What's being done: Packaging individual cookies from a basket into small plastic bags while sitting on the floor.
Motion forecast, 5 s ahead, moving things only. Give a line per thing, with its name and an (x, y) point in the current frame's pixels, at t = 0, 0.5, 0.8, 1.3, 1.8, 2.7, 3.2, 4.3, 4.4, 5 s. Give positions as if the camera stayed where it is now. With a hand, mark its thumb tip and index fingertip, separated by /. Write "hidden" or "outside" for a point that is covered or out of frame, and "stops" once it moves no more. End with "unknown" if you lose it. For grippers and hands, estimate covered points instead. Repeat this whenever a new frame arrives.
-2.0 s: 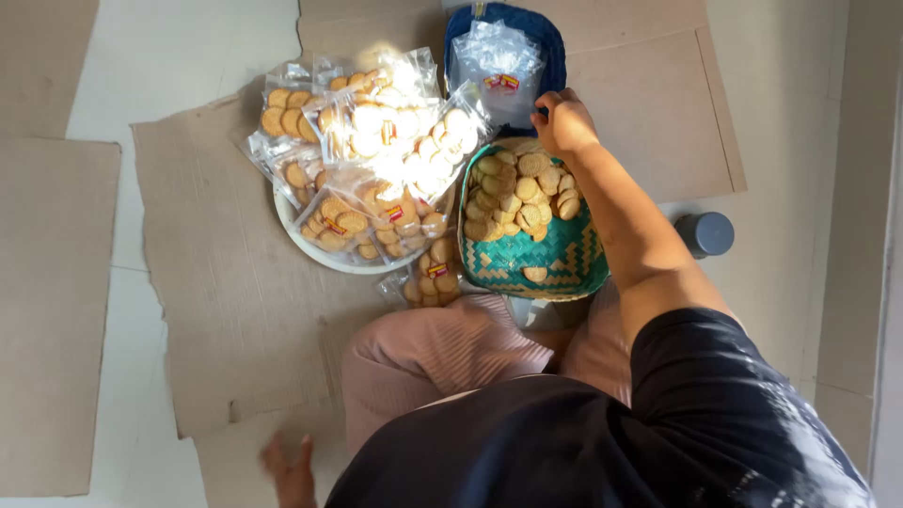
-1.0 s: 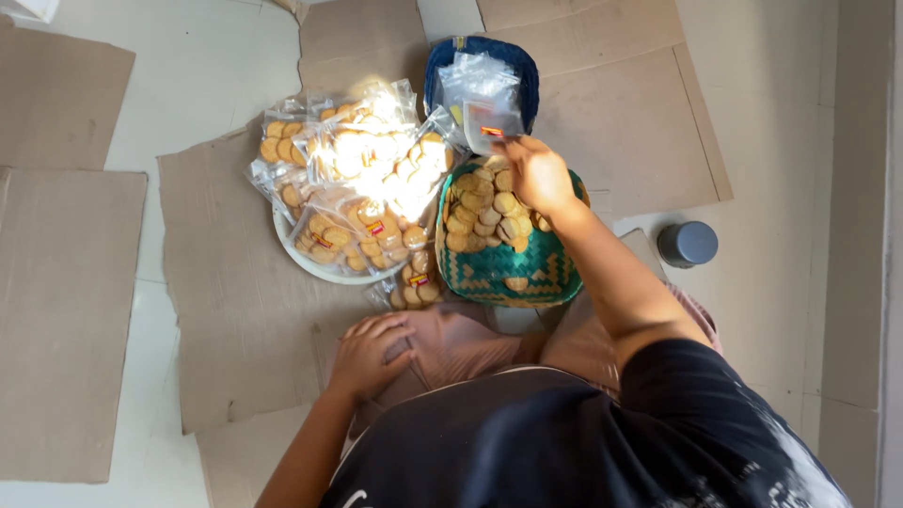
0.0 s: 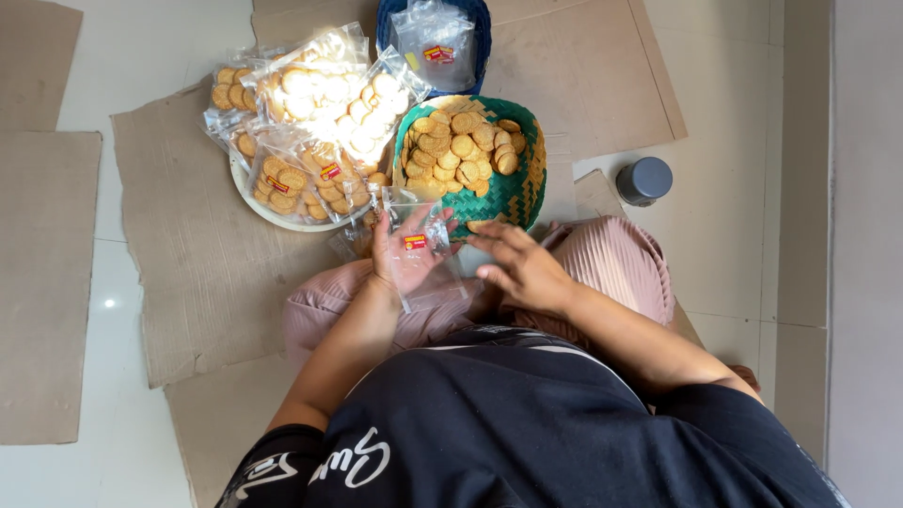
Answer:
clear plastic bag with red label: (420, 254) (440, 255) (438, 261) (443, 262) (472, 240) (393, 187) (409, 198) (430, 203) (430, 203) (436, 212)
round golden cookie: hidden hidden hidden hidden hidden hidden hidden (457, 153) (455, 159) (430, 225)
left hand: (380, 212)/(430, 203) (414, 217)/(465, 210) (407, 216)/(467, 217) (417, 220)/(471, 214) (470, 226)/(502, 206) (364, 184)/(402, 179) (374, 192)/(420, 190) (401, 185)/(443, 197) (402, 185)/(444, 197) (412, 191)/(456, 209)
right hand: (479, 272)/(470, 241) (445, 229)/(446, 191) (443, 235)/(441, 199) (447, 232)/(451, 206) (491, 214)/(491, 215) (499, 172)/(504, 169) (428, 192)/(435, 184) (464, 152)/(474, 138) (462, 154)/(468, 145) (459, 215)/(457, 204)

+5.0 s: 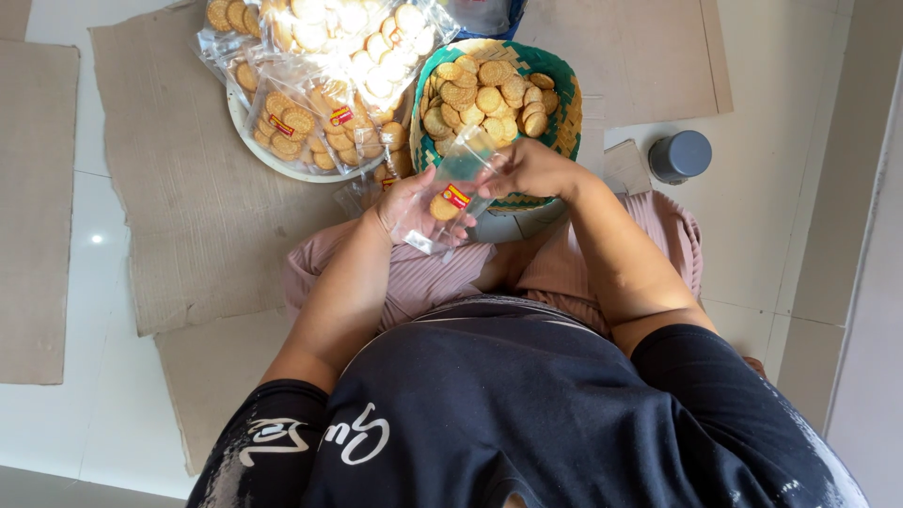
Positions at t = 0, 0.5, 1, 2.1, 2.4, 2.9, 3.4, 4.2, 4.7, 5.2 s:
clear plastic bag with red label: (453, 193) (462, 144) (440, 133) (432, 129) (439, 137) (440, 144) (450, 155) (446, 151) (446, 153) (460, 166)
round golden cookie: (444, 206) (437, 164) (411, 146) (401, 142) (408, 146) (410, 148) (421, 155) (419, 149) (419, 149) (434, 172)
round golden cookie: hidden hidden hidden (530, 118) (535, 104) (514, 122) (480, 160) (446, 165) (445, 168) (455, 185)
left hand: (428, 167)/(474, 189) (448, 188)/(434, 152) (421, 165)/(420, 152) (413, 155)/(409, 150) (421, 159)/(417, 156) (421, 165)/(417, 160) (431, 171)/(426, 165) (425, 165)/(420, 161) (424, 161)/(420, 163) (401, 147)/(433, 159)
right hand: (478, 198)/(476, 185) (489, 150)/(486, 127) (534, 85)/(530, 91) (535, 120)/(530, 107) (540, 110)/(551, 95) (518, 121)/(526, 106) (488, 162)/(482, 136) (476, 170)/(467, 156) (460, 174)/(460, 151) (494, 176)/(472, 162)

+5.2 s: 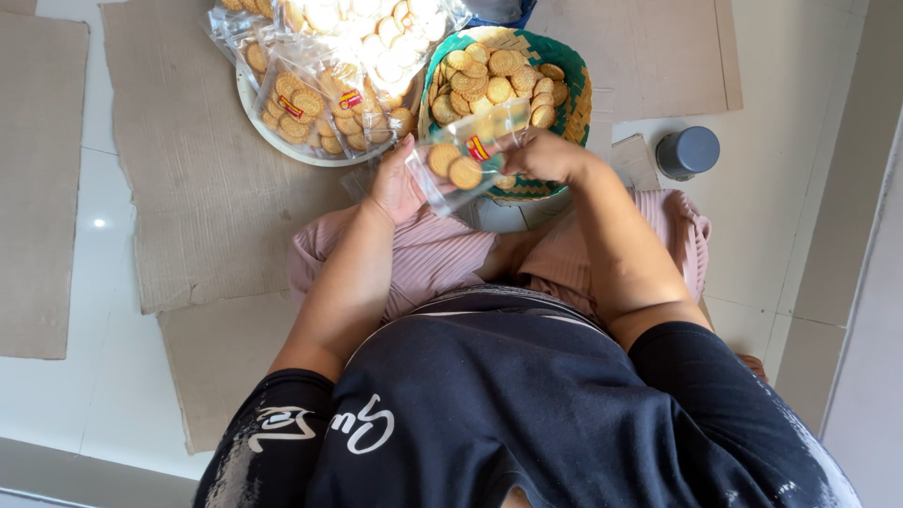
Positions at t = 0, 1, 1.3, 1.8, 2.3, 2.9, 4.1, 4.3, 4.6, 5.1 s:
clear plastic bag with red label: (470, 152) (473, 167) (470, 130) (460, 144) (468, 135) (462, 142) (465, 127) (466, 126) (456, 119) (454, 118)
round golden cookie: (443, 158) (431, 140) (428, 134) (429, 157) (427, 157) (414, 151) (418, 134) (418, 133) (409, 134) (408, 134)
round golden cookie: (464, 172) (469, 205) (438, 161) (443, 179) (443, 176) (425, 174) (430, 155) stops
left hand: (412, 130)/(442, 145) (476, 200)/(476, 186) (430, 139)/(430, 130) (444, 160)/(443, 145) (451, 159)/(446, 137) (443, 159)/(428, 129) (429, 145)/(427, 136) (428, 145)/(427, 132) (419, 140)/(415, 133) (417, 137)/(413, 130)
right hand: (504, 165)/(482, 149) (470, 153)/(487, 157) (497, 129)/(502, 134) (504, 150)/(497, 135) (521, 125)/(530, 122) (508, 114)/(509, 124) (518, 117)/(517, 115) (521, 124)/(515, 107) (528, 131)/(533, 134) (530, 159)/(522, 151)

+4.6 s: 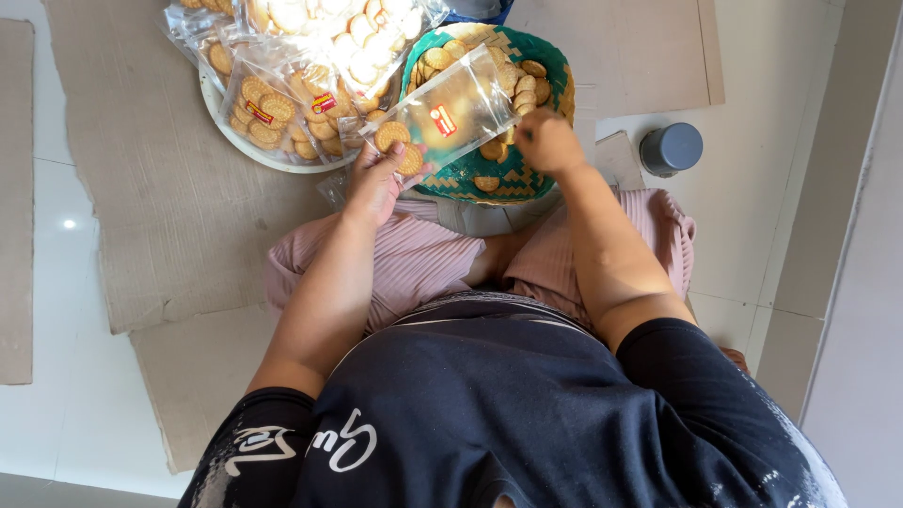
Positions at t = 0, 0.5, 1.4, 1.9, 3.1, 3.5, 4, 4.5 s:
clear plastic bag with red label: (440, 121) (438, 120) (442, 122) (444, 124) (449, 138) (450, 152) stops
round golden cookie: hidden hidden (526, 94) (531, 81) (480, 144) (439, 157) (433, 145) (434, 153)
left hand: (403, 144)/(398, 136) (401, 140)/(397, 132) (406, 148)/(401, 138) (407, 148)/(405, 141) (414, 149)/(408, 138) (419, 153)/(412, 135) (426, 159)/(410, 141) (428, 159)/(414, 139)
right hand: (514, 130)/(519, 133) (516, 158)/(508, 149) (535, 98)/(542, 93) (542, 84)/(548, 83) (491, 123)/(495, 128) (475, 166)/(466, 157) (461, 164)/(465, 147) (464, 166)/(450, 153)

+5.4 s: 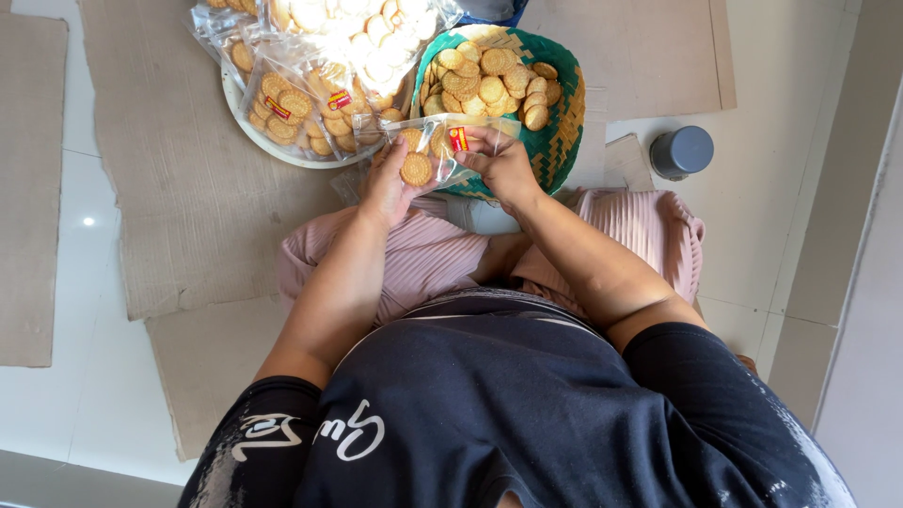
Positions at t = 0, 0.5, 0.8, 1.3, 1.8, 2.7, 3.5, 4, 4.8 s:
round golden cookie: (443, 144) (445, 154) (437, 157) (438, 155) (442, 163) (440, 150) stops
left hand: (404, 134)/(412, 142) (420, 147)/(417, 142) (411, 141)/(409, 136) (414, 144)/(410, 137) (440, 166)/(418, 138) (406, 134)/(414, 146) (402, 141)/(420, 146) (401, 140)/(422, 138) (411, 144)/(421, 142)
right hand: (454, 155)/(460, 132) (444, 153)/(454, 142) (439, 165)/(450, 153) (449, 159)/(455, 150) (455, 163)/(461, 151) (457, 164)/(457, 143) (456, 162)/(456, 140) (461, 160)/(465, 145) (469, 165)/(462, 146)

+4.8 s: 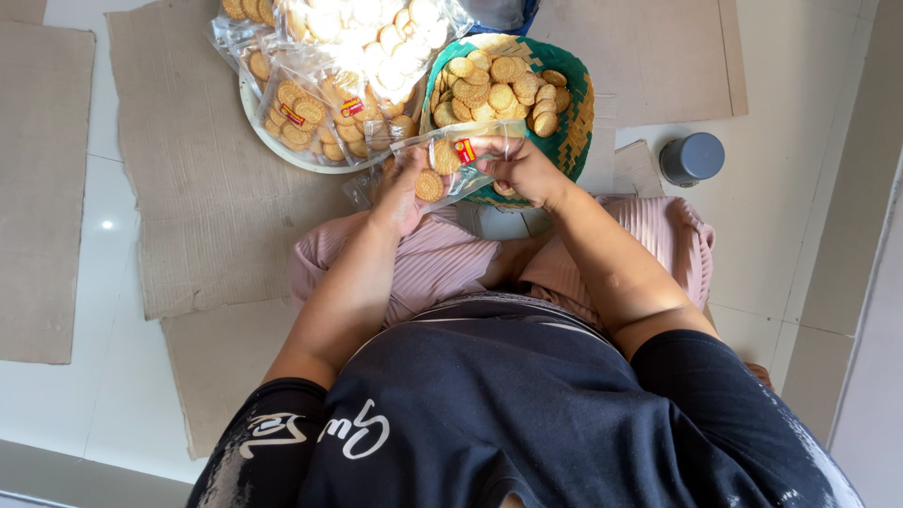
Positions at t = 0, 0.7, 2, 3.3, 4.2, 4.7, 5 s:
clear plastic bag with red label: (459, 158) (458, 157) (459, 159) (435, 126) (436, 132) stops
round golden cookie: (416, 159) (418, 162) (416, 158) (389, 146) stops
round golden cookie: (429, 185) (434, 187) (428, 185) (407, 168) stops
round golden cookie: (444, 155) (442, 153) (439, 152) (410, 133) stops
round golden cookie: hidden hidden hidden hidden (509, 155) (512, 121) (522, 103)
left hand: (420, 150)/(430, 147) (450, 174)/(439, 153) (442, 161)/(434, 144) (407, 134)/(396, 128) stops
right hand: (477, 169)/(470, 151) (473, 164)/(462, 143) (492, 178)/(479, 159) (503, 171)/(502, 156) (514, 172)/(510, 157) (514, 132)/(522, 116) (527, 109)/(536, 93)

